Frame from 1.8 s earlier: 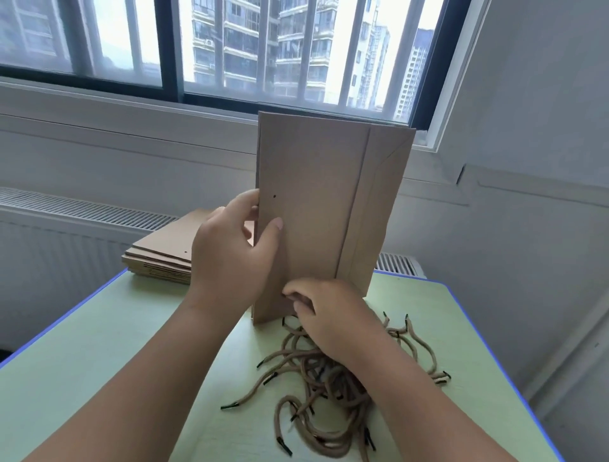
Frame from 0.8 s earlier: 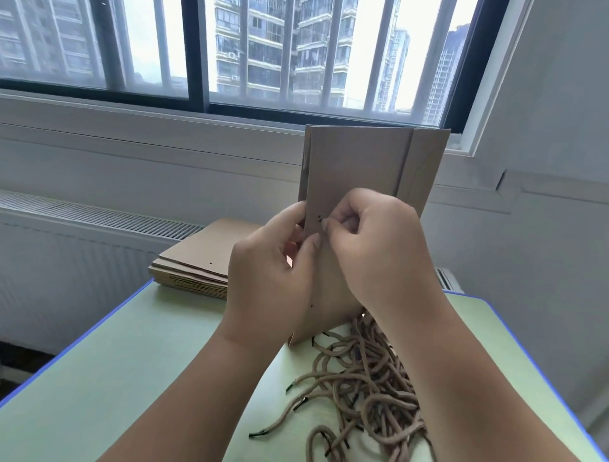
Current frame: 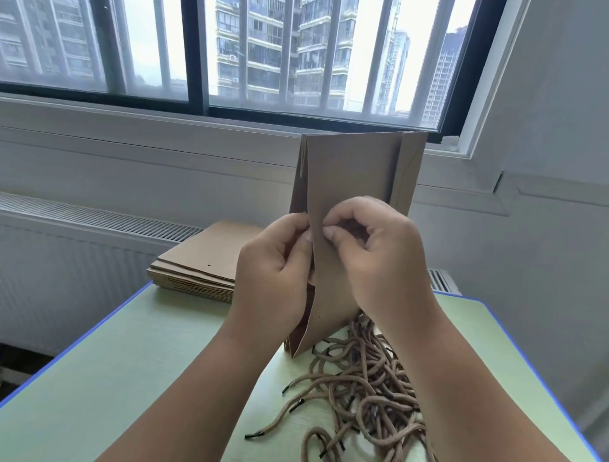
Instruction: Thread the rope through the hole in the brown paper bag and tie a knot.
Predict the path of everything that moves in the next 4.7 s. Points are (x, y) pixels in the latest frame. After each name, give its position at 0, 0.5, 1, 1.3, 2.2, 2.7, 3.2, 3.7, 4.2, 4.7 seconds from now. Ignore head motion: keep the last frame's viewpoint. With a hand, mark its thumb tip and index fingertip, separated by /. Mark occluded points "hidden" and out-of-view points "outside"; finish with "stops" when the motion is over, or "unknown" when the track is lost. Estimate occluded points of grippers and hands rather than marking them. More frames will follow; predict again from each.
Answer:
brown rope with black tips: (333, 227) (340, 244) (346, 248) (337, 257) (338, 260) (337, 259) (351, 259) (352, 258) (347, 260) (355, 261)
left hand: (310, 228)/(333, 228) (321, 243)/(339, 253) (328, 272)/(330, 287) (318, 276)/(331, 284) (298, 287)/(311, 292) (297, 287)/(316, 295) (301, 287)/(322, 296) (305, 287)/(321, 299) (304, 294)/(326, 300) (308, 309)/(319, 320)
right hand: (331, 228)/(324, 227) (340, 255)/(340, 254) (348, 257)/(342, 272) (345, 274)/(332, 287) (328, 314)/(325, 314) (329, 311)/(320, 308) (336, 299)/(338, 306) (332, 299)/(338, 308) (329, 304)/(333, 313) (315, 303)/(348, 307)

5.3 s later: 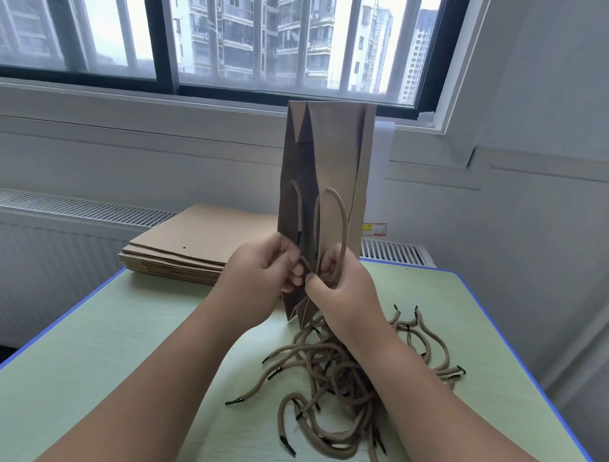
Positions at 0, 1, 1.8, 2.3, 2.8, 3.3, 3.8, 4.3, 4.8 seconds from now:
brown paper bag: (325, 205) (326, 201) (353, 182) (411, 168) (424, 186) (420, 216) (408, 230) (394, 227) (400, 223)
brown rope with black tips: (344, 233) (316, 232) (313, 228) (381, 202) hidden hidden hidden hidden hidden
left hand: (287, 256)/(294, 267) (292, 236)/(306, 233) (292, 241)/(311, 228) (325, 254)/(347, 243) (360, 257)/(354, 216) (357, 255)/(354, 230) (366, 278)/(358, 257) (355, 272)/(354, 250) (314, 253)/(331, 231)
right hand: (310, 278)/(326, 277) (303, 284)/(314, 280) (287, 276)/(309, 267) (356, 194)/(386, 182) (430, 197)/(437, 170) (411, 230)/(417, 206) (405, 246)/(411, 222) (393, 251)/(391, 230) (420, 236)/(411, 215)

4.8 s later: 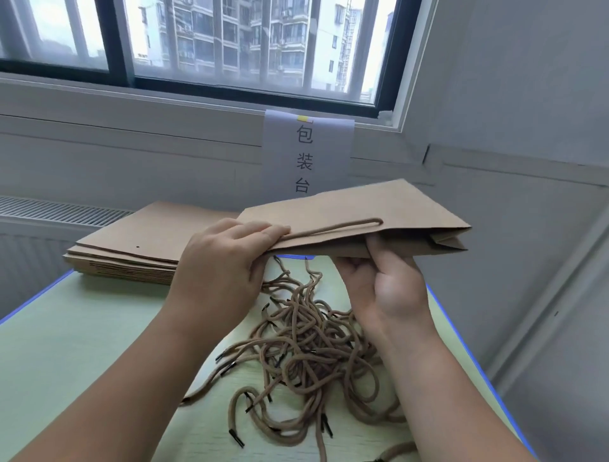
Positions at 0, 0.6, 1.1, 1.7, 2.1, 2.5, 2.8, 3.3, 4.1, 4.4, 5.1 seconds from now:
brown paper bag: (347, 217) (306, 222) (358, 232) (361, 242) (365, 242) (361, 245) (345, 252) stops
brown rope with black tips: hidden hidden hidden hidden hidden hidden hidden hidden (336, 320) (341, 301) (356, 250)
left hand: (264, 248)/(282, 226) (268, 248)/(286, 230) (296, 243)/(324, 230) (308, 266)/(307, 260) (339, 278)/(337, 256) (345, 286)/(333, 258) (335, 265)/(328, 239) (310, 347)/(307, 313) (319, 338)/(329, 312) (305, 355)/(347, 343) (292, 315)/(318, 295)
right hand: (364, 229)/(357, 209) (363, 258)/(348, 228) (389, 256)/(369, 239) (392, 274)/(373, 251) (382, 285)/(356, 257) (375, 287)/(357, 261) (389, 276)/(362, 243) (330, 303)/(312, 304) (350, 314)/(348, 322) (332, 301)/(325, 299) (369, 229)/(364, 232)

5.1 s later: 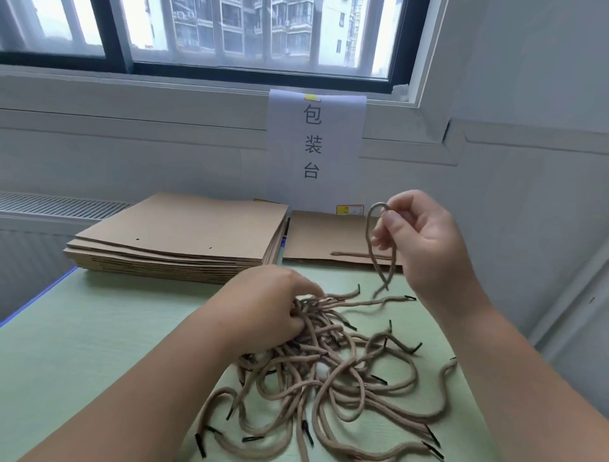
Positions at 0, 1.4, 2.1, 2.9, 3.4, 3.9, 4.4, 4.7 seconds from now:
brown paper bag: (192, 226) (192, 226) (214, 231) (274, 187) (342, 180) (360, 171) (358, 173) (348, 174)
brown rope with black tips: (373, 238) (263, 236) (299, 249) (325, 184) (317, 214) (311, 180) (310, 188) (313, 189)
left hand: (303, 310)/(332, 288) (257, 230)/(265, 224) (271, 262)/(283, 250) (203, 212)/(182, 201) (254, 207)/(251, 171) (279, 219)/(277, 157) (260, 209)/(282, 170) (278, 204)/(296, 172)
right hand: (387, 214)/(382, 218) (262, 234)/(259, 224) (299, 230)/(295, 237) (328, 188)/(324, 191) (305, 218)/(291, 206) (308, 182)/(297, 180) (309, 189)/(300, 190) (322, 193)/(309, 185)

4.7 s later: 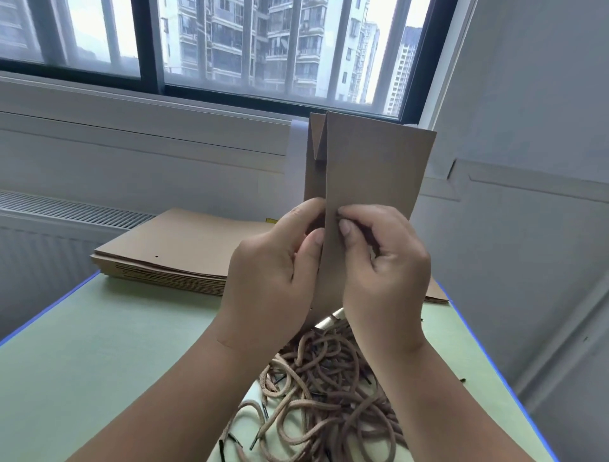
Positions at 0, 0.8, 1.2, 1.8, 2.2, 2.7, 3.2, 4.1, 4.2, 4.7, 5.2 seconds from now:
brown paper bag: (366, 205) (376, 208) (366, 212) (323, 221) (321, 223) (321, 223) (320, 224) (307, 227) (307, 227) (307, 226) (311, 225)
brown rope with black tips: (344, 219) (350, 226) (348, 232) (315, 250) (322, 260) (347, 231) (347, 230) (329, 239) (329, 239) (324, 244) (319, 242)
left hand: (313, 230)/(330, 203) (330, 229)/(341, 230) (319, 239)/(308, 255) (300, 281)/(300, 294) (292, 287)/(292, 300) (305, 295)/(304, 307) (305, 298)/(306, 308) (298, 244)/(297, 249) (295, 240)/(296, 246) (300, 241)/(313, 242) (315, 237)/(297, 268)
right hand: (352, 222)/(341, 215) (359, 236)/(349, 219) (353, 241)/(350, 235) (316, 302)/(321, 315) (338, 328)/(352, 334) (328, 301)/(329, 299) (317, 306)/(324, 307) (321, 291)/(335, 285) (323, 291)/(337, 285) (315, 291)/(333, 291) (301, 292)/(331, 292)

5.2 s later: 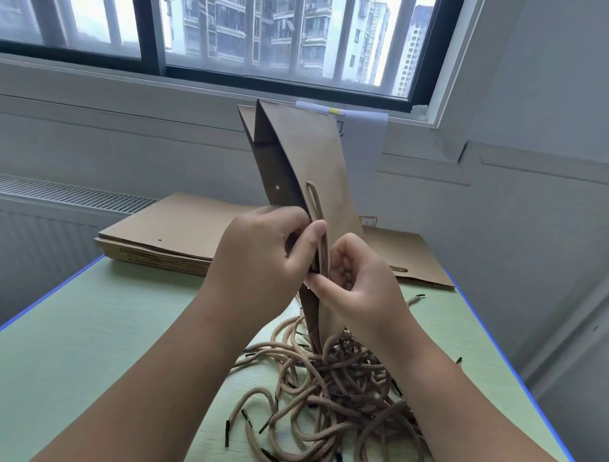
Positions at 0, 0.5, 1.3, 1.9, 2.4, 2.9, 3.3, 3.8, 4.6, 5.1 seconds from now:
brown paper bag: (314, 205) (332, 196) (469, 157) (390, 205) (386, 195) (365, 208) (364, 201) (357, 196) (343, 197) (331, 199)
brown rope with black tips: (323, 224) (337, 215) (349, 223) (323, 133) (283, 179) hidden hidden hidden hidden hidden
brown rope with black tips: hidden hidden hidden hidden hidden hidden hidden (305, 325) (354, 245) (348, 248)
left hand: (318, 218)/(300, 250) (324, 234)/(311, 256) (331, 219)/(336, 202) (278, 208)/(299, 170) (298, 212)/(277, 152) (297, 212)/(291, 225) (301, 216)/(300, 223) (294, 214)/(300, 204) (288, 212)/(286, 167) (286, 213)/(290, 169)
right hand: (304, 275)/(335, 276) (307, 279)/(342, 277) (495, 193)/(494, 204) (465, 213)/(492, 201) (451, 218)/(473, 210) (432, 217)/(449, 214) (420, 226)/(427, 208) (303, 329)/(313, 329) (349, 229)/(351, 242) (324, 167)/(322, 167)

